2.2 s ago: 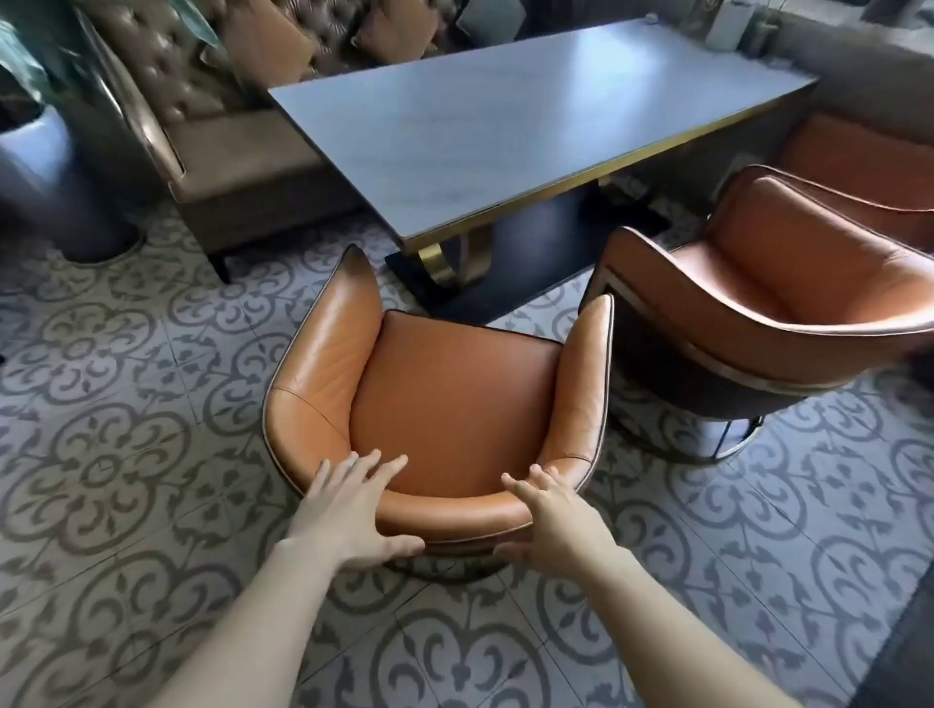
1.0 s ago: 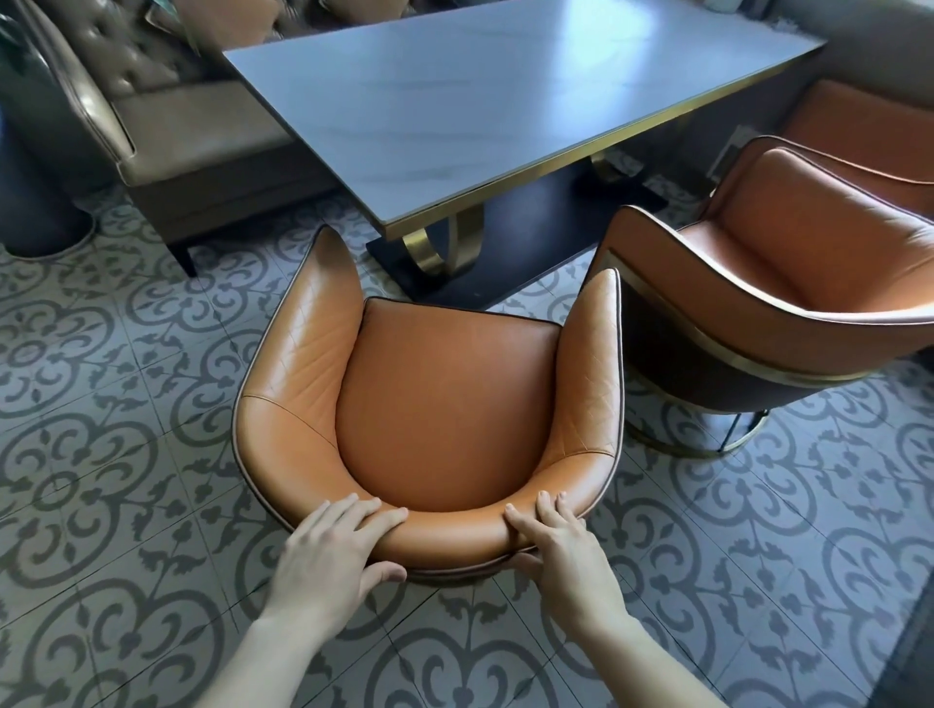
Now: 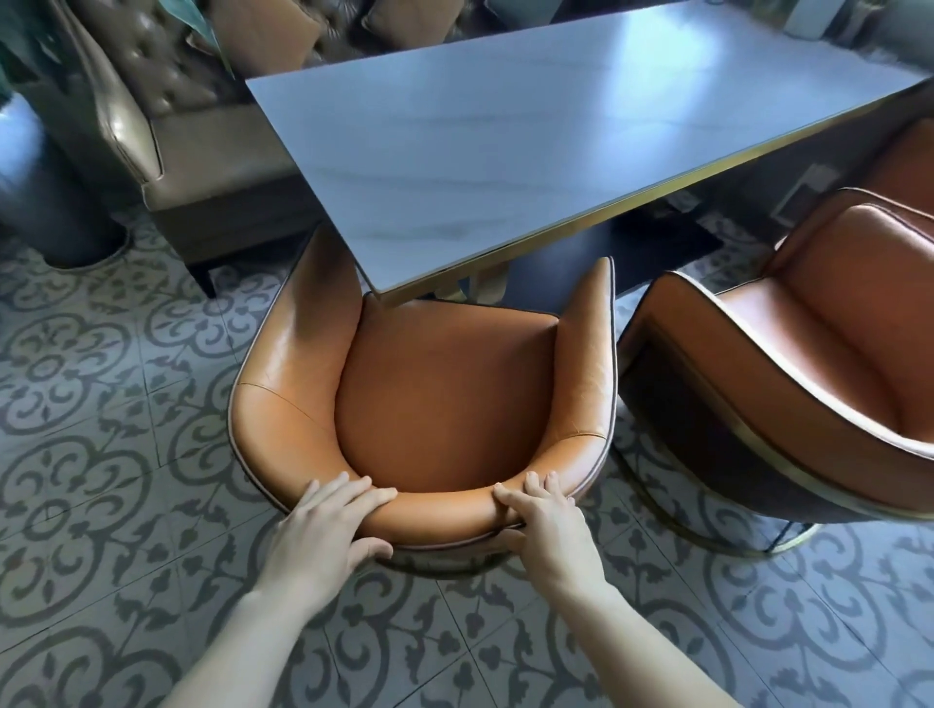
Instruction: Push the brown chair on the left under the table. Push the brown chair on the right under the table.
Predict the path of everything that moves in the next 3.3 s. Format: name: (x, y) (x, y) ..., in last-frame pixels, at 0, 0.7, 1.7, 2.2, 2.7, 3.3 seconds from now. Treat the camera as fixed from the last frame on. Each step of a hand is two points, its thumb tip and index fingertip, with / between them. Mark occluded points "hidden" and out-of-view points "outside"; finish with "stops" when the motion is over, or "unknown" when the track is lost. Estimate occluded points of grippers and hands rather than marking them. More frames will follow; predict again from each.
brown leather tub chair: (435, 409) (449, 391) stops
left hand: (392, 544)/(393, 486) (470, 535)/(446, 472) outside outside outside outside
right hand: (503, 534)/(493, 487) (540, 560)/(581, 466) outside outside outside outside

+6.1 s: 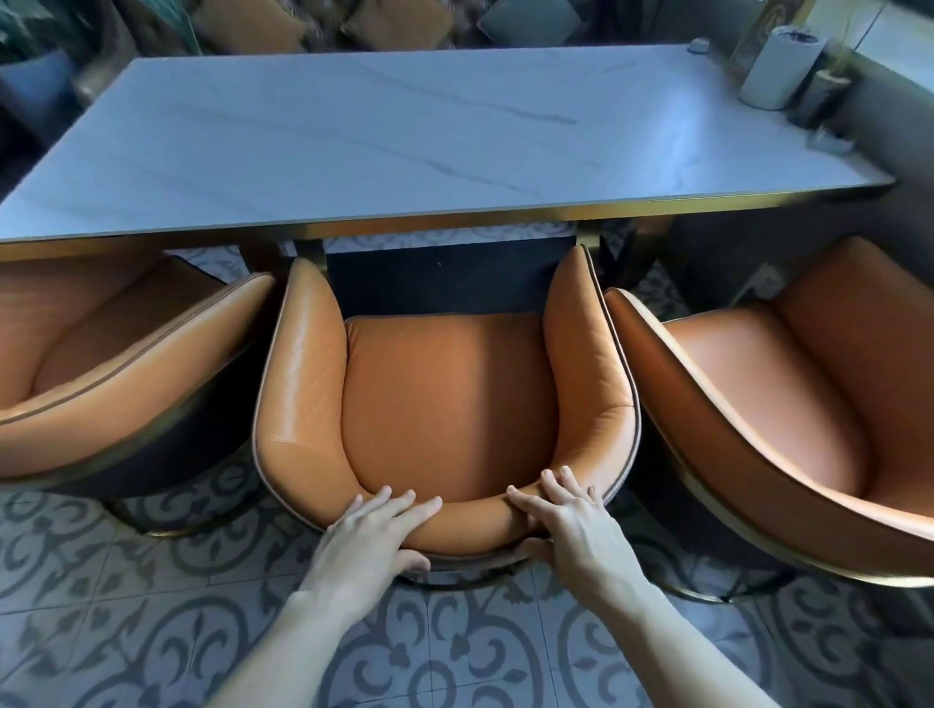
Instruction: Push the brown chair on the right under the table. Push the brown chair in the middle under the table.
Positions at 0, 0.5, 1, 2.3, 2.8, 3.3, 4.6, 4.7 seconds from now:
brown leather tub chair: (448, 409) (442, 378) (443, 364) stops
brown leather tub chair: (788, 416) (788, 416) (788, 416) (788, 416) (788, 416) (788, 416) (860, 432) (869, 440)
left hand: (433, 553)/(438, 487) (428, 482)/(435, 425) (441, 453)/(445, 400) outside outside outside outside outside
right hand: (519, 541)/(508, 487) (502, 475)/(496, 429) (512, 448)/(508, 396) outside outside outside outside outside

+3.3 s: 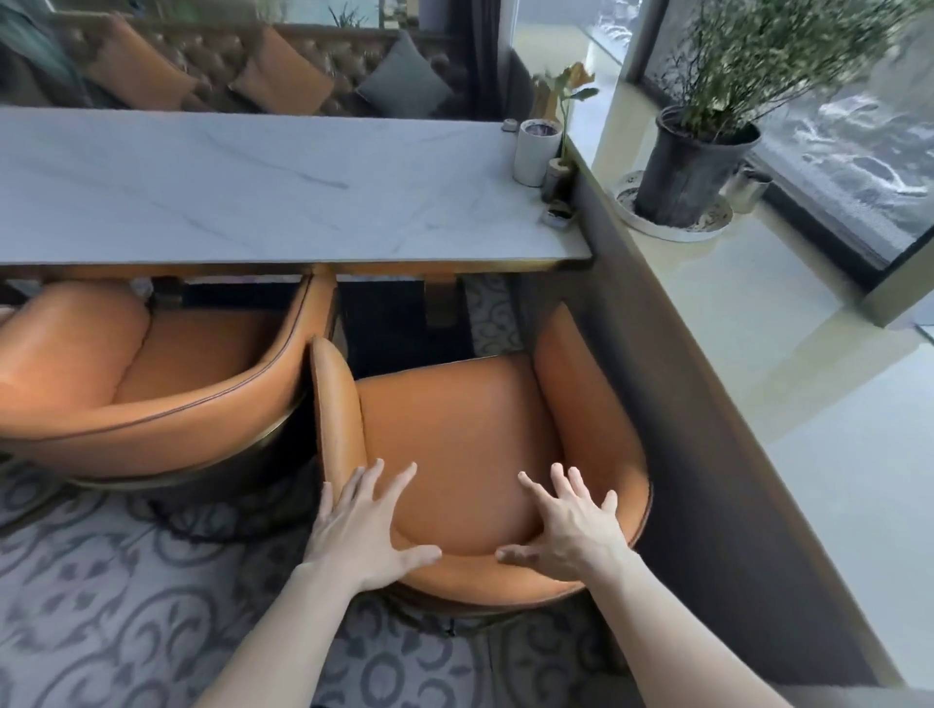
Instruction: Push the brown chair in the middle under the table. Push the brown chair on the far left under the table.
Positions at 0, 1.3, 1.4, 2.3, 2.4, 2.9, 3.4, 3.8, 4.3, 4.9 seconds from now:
brown leather tub chair: (470, 460) (467, 445) (468, 451) (461, 402) (461, 395) (460, 373) (460, 372) (461, 376) (459, 367) (467, 372)
left hand: (441, 546)/(410, 457) (459, 592)/(461, 543) (457, 634)/(459, 572) (426, 468)/(434, 434) (423, 455)/(431, 422) (419, 416)/(428, 387) (439, 419)/(432, 382) (453, 418)/(449, 392) (444, 403)/(435, 374) (181, 421)/(170, 363)
right hand: (495, 551)/(524, 466) (526, 581)/(537, 535) (529, 585)/(543, 552) (480, 496)/(497, 460) (472, 470)/(488, 436) (463, 425)/(480, 395) (470, 422)/(485, 383) (511, 432)/(512, 395) (484, 425)/(493, 381) (263, 408)/(329, 368)

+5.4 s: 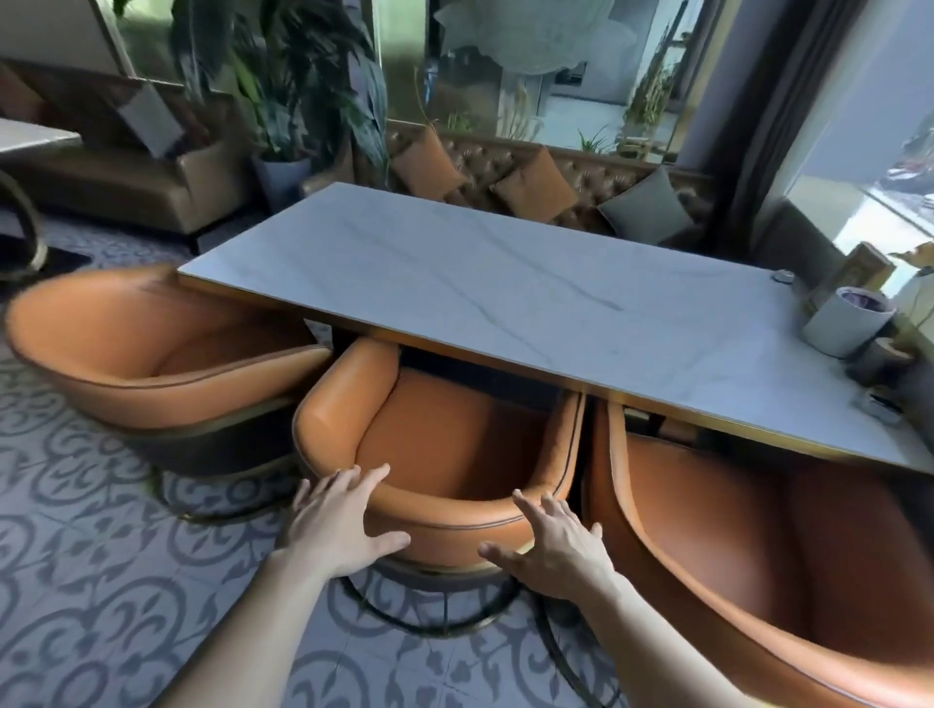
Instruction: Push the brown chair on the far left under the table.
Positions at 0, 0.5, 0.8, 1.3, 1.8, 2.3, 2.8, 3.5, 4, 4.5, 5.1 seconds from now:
left hand: (411, 530)/(387, 457) (357, 475)/(358, 418) (360, 494)/(379, 444) (362, 496)/(379, 465) (372, 493)/(383, 476) (369, 500)/(381, 464) (269, 402)/(284, 372) outside outside outside (7, 274)/(55, 254)
right hand: (480, 545)/(515, 488) (405, 511)/(433, 455) (407, 532)/(434, 479) (416, 528)/(437, 484) (431, 521)/(446, 483) (425, 527)/(441, 488) (308, 434)/(365, 410) (16, 315)/(111, 297) outside/(57, 258) (32, 255)/(85, 245) (6, 286)/(76, 292)

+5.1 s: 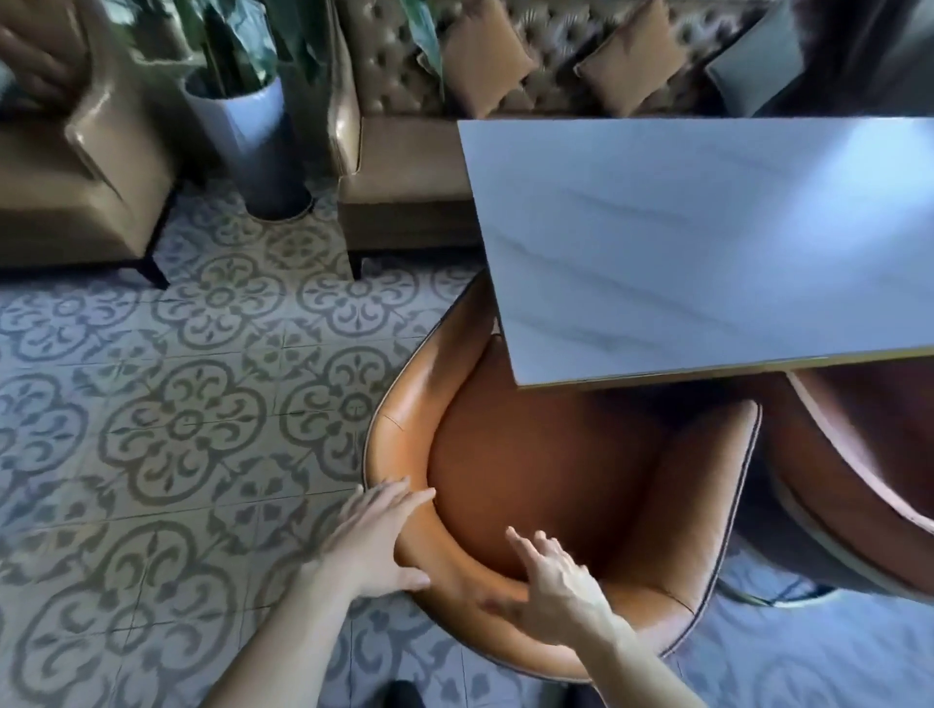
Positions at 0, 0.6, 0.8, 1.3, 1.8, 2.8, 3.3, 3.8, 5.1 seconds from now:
brown leather tub chair: (547, 489) (547, 489) (547, 489) (528, 476) (527, 493) (578, 512) (583, 504) (581, 504) (589, 509)
left hand: (432, 574)/(433, 481) (447, 635)/(460, 554) (450, 632)/(464, 552) (452, 623)/(459, 560) (480, 698)/(474, 631) outside outside/(710, 672) outside/(678, 655) outside/(737, 702)
right hand: (475, 601)/(511, 523) (494, 679)/(517, 591) (508, 674)/(520, 595) (523, 663)/(519, 594) outside/(548, 634) outside/(748, 683) outside/(768, 654) outside/(765, 651) outside/(805, 682)

